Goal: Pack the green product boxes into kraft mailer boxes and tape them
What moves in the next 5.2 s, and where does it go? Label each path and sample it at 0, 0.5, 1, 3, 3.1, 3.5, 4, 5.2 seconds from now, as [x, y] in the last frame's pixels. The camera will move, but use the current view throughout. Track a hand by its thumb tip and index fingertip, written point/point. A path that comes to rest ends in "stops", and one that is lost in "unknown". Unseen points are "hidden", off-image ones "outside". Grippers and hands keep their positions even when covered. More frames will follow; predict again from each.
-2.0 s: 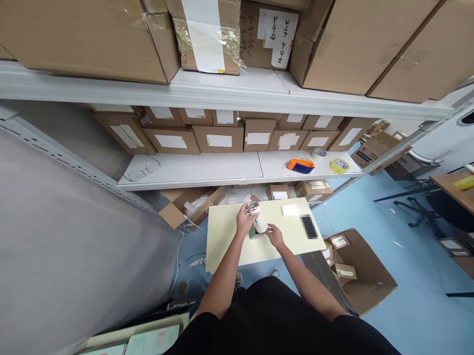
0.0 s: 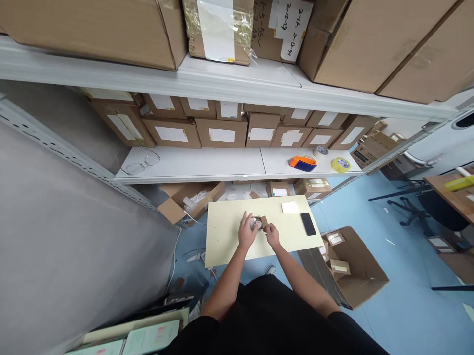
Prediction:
green product box with white top: [260, 226] [255, 222] [255, 223] [224, 208] stops
left hand: [256, 224]/[252, 216] [255, 222]/[253, 218] [255, 225]/[253, 216] [223, 206]/[217, 200] [222, 207]/[216, 201] [242, 205]/[240, 194] [295, 213]/[295, 203] [276, 230]/[273, 219]

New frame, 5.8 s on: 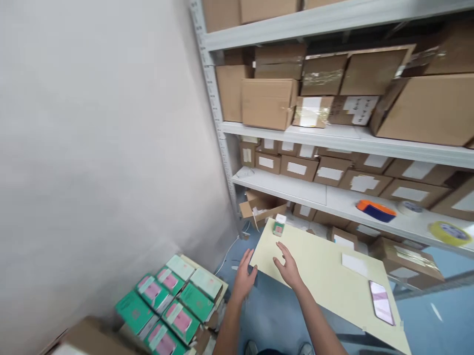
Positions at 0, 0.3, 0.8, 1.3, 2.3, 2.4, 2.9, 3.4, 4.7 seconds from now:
orange and blue tape dispenser: [376, 210] [376, 210] [376, 210] [376, 210] [368, 207] [366, 210] [347, 277] [356, 297] [356, 297]
left hand: [256, 266]/[254, 250] [223, 281]/[219, 264] [216, 313]/[208, 297] [236, 291]/[230, 275] [310, 237]/[307, 227] [313, 236]/[311, 226] [317, 248]/[314, 237] [305, 253]/[301, 241] outside
right hand: [275, 258]/[275, 244] [245, 267]/[242, 252] [235, 287]/[229, 271] [253, 273]/[249, 256] [375, 213]/[376, 209] [374, 217]/[375, 213] [353, 287]/[352, 281] [342, 266]/[340, 261] outside

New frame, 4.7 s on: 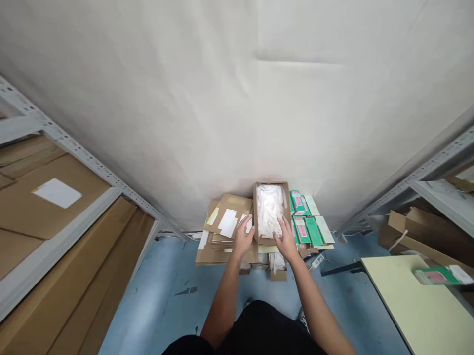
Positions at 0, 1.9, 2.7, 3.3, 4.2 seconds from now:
kraft mailer box with white labels: [225, 219] [210, 201] [346, 280] outside outside
left hand: [253, 226]/[252, 215] [183, 211]/[190, 209] [299, 270]/[308, 244] [401, 315]/[404, 297] outside
right hand: [275, 231]/[277, 218] [223, 219]/[232, 209] [355, 346]/[365, 330] outside outside

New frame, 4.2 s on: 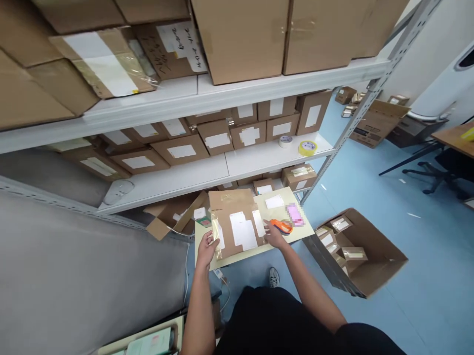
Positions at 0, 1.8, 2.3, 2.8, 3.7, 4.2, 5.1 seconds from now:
orange and blue tape dispenser: [281, 227] [281, 227] [281, 227] [281, 227] [281, 227] [278, 225] [278, 214]
kraft mailer box with white labels: [236, 223] [246, 224] [245, 228] [247, 227] stops
left hand: [221, 237]/[215, 231] [241, 237]/[235, 229] [236, 230]/[230, 225] [238, 229]/[230, 218] [241, 234]/[237, 220] [243, 240]/[238, 221] [247, 246]/[241, 226]
right hand: [264, 238]/[260, 221] [261, 223]/[263, 218] [261, 220]/[261, 219] [262, 229]/[260, 213] [259, 227]/[257, 212] [281, 231]/[280, 223] [275, 218]/[275, 213]

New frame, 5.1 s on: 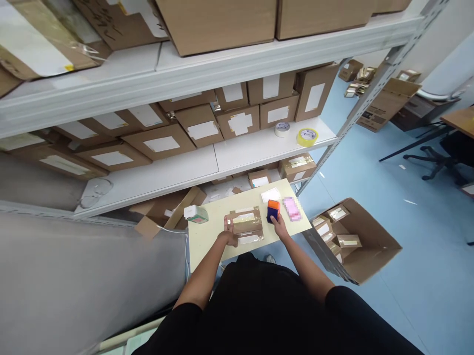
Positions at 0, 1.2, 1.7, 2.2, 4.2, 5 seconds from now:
orange and blue tape dispenser: [273, 210] [248, 225] [249, 226] [248, 226] [240, 222] [277, 216]
right hand: [271, 217]/[271, 211] [249, 229]/[248, 221] [249, 230]/[249, 218] [248, 231]/[247, 219] [239, 223]/[249, 219] [275, 217]/[285, 213]

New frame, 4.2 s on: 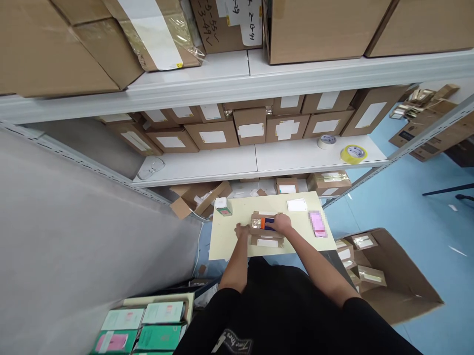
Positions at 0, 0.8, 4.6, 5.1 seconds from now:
orange and blue tape dispenser: [267, 223] [305, 227] [299, 235] [299, 235]
left hand: [251, 219]/[248, 219] [256, 220]/[254, 220] [253, 239]/[255, 228] unknown
right hand: [265, 224]/[275, 222] [302, 227]/[313, 226] [273, 242]/[272, 220] [269, 235]/[267, 215]

